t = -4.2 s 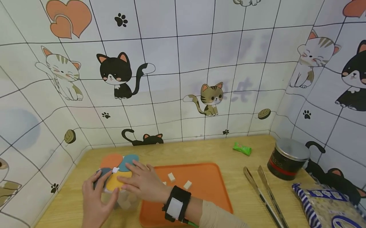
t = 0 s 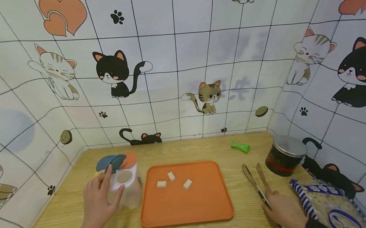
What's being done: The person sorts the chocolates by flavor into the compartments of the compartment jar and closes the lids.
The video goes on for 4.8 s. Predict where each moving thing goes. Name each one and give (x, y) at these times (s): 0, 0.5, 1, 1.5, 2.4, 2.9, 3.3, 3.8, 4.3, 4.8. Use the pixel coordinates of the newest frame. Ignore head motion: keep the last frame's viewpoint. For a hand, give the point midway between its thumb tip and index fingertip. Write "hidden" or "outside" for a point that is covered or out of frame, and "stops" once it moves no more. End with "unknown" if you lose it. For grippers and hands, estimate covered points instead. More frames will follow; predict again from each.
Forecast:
metal tongs: (263, 191) (256, 176) (209, 190) (207, 191) (179, 170) (144, 178) (145, 177) (167, 169) (186, 175) (188, 181)
white chocolate piece: (188, 184) (188, 184) (188, 184) (188, 184) (159, 159) (123, 169) (132, 199) stops
right hand: (266, 199) (261, 184) (218, 194) (214, 197) (190, 177) (158, 181) (159, 182) (176, 174) (192, 177) (195, 184)

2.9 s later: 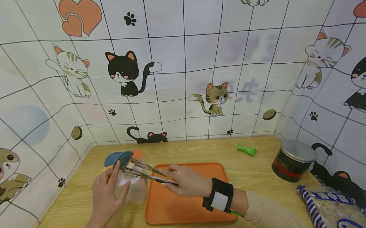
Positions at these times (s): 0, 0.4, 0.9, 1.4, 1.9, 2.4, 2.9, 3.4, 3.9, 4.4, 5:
metal tongs: (150, 174) (151, 174) (172, 168) (192, 174) (193, 181) (193, 180) (194, 180) (191, 169) (197, 178) (197, 180) (183, 167)
white chocolate piece: (130, 165) (138, 195) stops
white chocolate piece: (176, 175) (176, 175) (176, 175) (176, 175) (176, 175) (177, 174) (179, 174) (181, 174) (181, 174) (180, 171) (164, 158)
right hand: (163, 179) (164, 179) (181, 173) (197, 177) (199, 184) (198, 184) (200, 184) (198, 176) (202, 182) (204, 184) (190, 172)

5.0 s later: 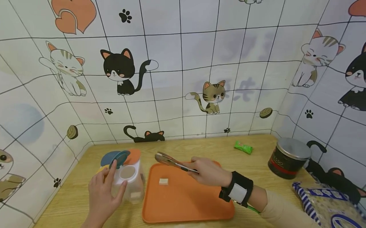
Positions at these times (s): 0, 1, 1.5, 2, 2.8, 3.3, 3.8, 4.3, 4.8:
metal tongs: (180, 165) (152, 170) (161, 167) (178, 171) (181, 183) (181, 183) (186, 182) (186, 183) (184, 172)
white chocolate piece: (161, 157) (130, 166) hidden hidden hidden hidden hidden hidden hidden
white chocolate piece: (164, 181) (164, 181) (164, 181) (164, 181) (164, 181) (165, 178) (169, 179) (169, 179) (167, 167)
right hand: (187, 171) (162, 178) (171, 171) (186, 175) (187, 187) (188, 186) (193, 187) (193, 187) (192, 177)

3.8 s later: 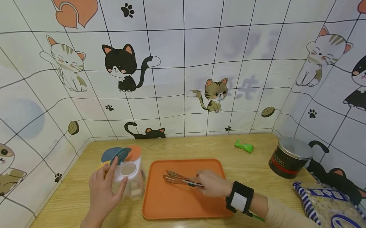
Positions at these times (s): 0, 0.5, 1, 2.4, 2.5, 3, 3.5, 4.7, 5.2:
metal tongs: (186, 181) (187, 181) (186, 171) (178, 178) (179, 178) (182, 179) (180, 166) (148, 166) (191, 159)
white chocolate piece: (170, 177) (170, 177) (168, 165) (164, 177) (164, 177) (166, 175) (163, 159) (129, 162) hidden
right hand: (194, 185) (194, 185) (193, 176) (188, 180) (188, 181) (189, 182) (190, 170) (163, 168) (201, 163)

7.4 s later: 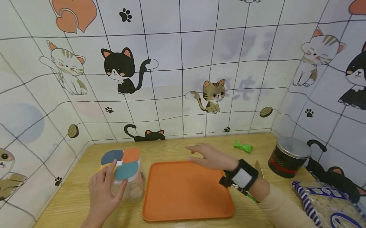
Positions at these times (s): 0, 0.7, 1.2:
right hand: (188, 154) (134, 170) (133, 171)

